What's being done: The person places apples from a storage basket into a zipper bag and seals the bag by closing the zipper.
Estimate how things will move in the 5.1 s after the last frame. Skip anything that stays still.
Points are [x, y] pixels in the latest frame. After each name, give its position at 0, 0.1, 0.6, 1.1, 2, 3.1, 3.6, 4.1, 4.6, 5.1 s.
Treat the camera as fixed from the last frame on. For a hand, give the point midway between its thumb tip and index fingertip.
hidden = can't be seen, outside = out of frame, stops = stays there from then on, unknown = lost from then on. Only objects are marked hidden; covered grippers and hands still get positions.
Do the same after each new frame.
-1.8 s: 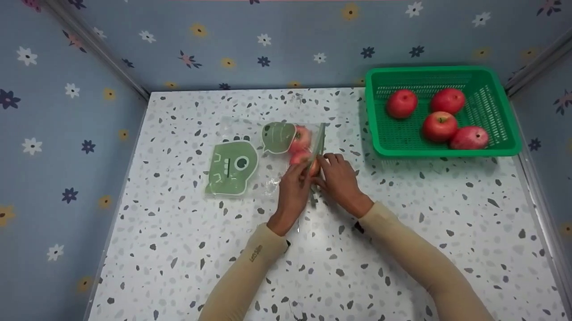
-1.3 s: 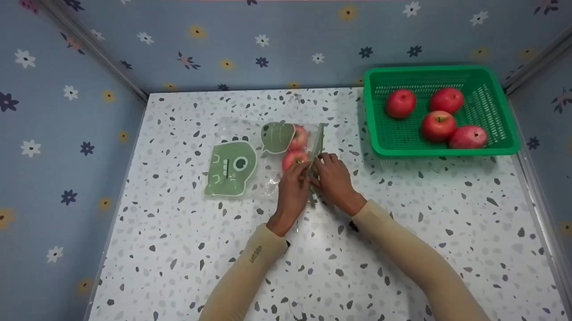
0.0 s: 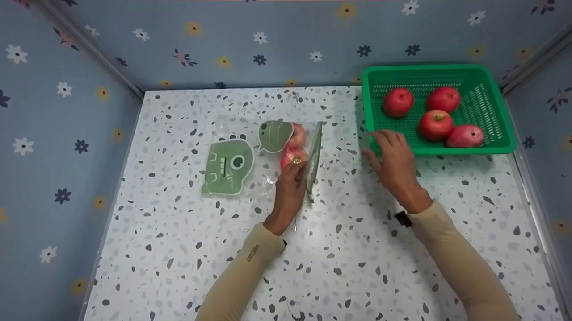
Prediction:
pinkish red apple: [465, 136] [465, 136] [465, 136] [465, 136] [464, 136] [463, 137] [462, 136] [470, 126] [463, 116] [441, 113]
right hand: [360, 138] [369, 135] [407, 128] [439, 122] [460, 126] [455, 136] [455, 134] [465, 124] [456, 113] [437, 111]

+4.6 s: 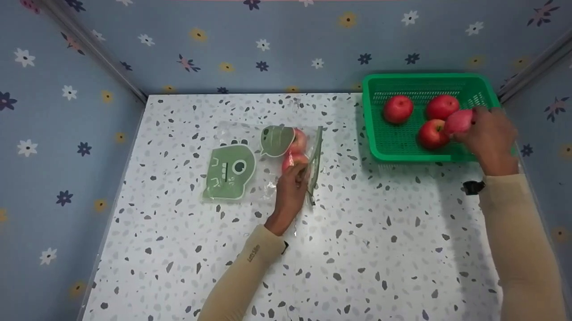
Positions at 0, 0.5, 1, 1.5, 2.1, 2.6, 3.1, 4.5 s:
pinkish red apple: [461, 124] [440, 121] [418, 121] [403, 124] [381, 130] [363, 140] [347, 149] [324, 169]
right hand: [455, 120] [436, 118] [413, 117] [399, 119] [375, 127] [356, 137] [340, 147] [316, 166]

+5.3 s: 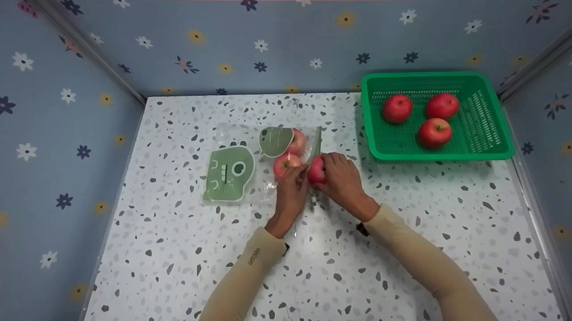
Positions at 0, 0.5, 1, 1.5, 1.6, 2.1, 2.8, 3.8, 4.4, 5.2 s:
pinkish red apple: [319, 170] [315, 169] [313, 168] [305, 168] [304, 168] [302, 168] [296, 167] stops
right hand: [311, 167] [309, 165] [310, 164] [307, 166] [306, 166] [306, 166] [304, 166] [309, 161] [337, 149] [398, 124]

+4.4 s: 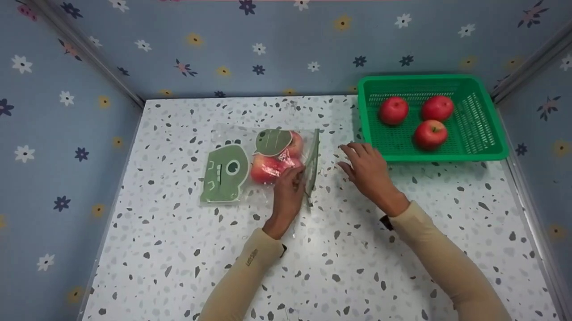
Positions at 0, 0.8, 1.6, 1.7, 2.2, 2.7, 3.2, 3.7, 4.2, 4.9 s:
red apple with yellow top: [431, 135] [431, 135] [429, 134] [429, 135] [430, 134] [430, 134] [429, 134] [424, 129] [411, 125] [390, 122]
right hand: [335, 150] [394, 125] [427, 128] [427, 129] [425, 131] [422, 132] [420, 133] [415, 128] [404, 123] [382, 120]

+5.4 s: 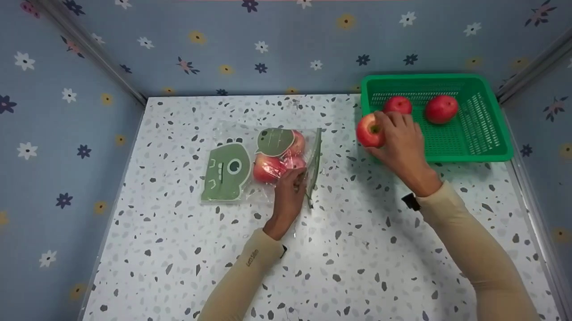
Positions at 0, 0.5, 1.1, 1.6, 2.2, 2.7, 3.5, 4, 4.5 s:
red apple with yellow top: [373, 131] [352, 146] [332, 167] [322, 171] [316, 173] [311, 174] [305, 171] stops
right hand: [365, 128] [344, 143] [324, 163] [315, 168] [307, 168] stops

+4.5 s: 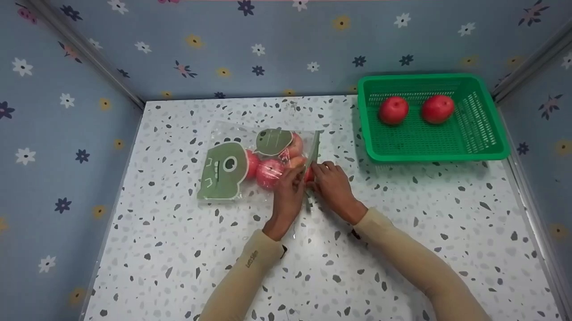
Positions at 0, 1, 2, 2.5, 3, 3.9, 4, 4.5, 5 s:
right hand: [303, 168] [311, 165] [362, 132] [386, 117] [396, 107] [388, 104] stops

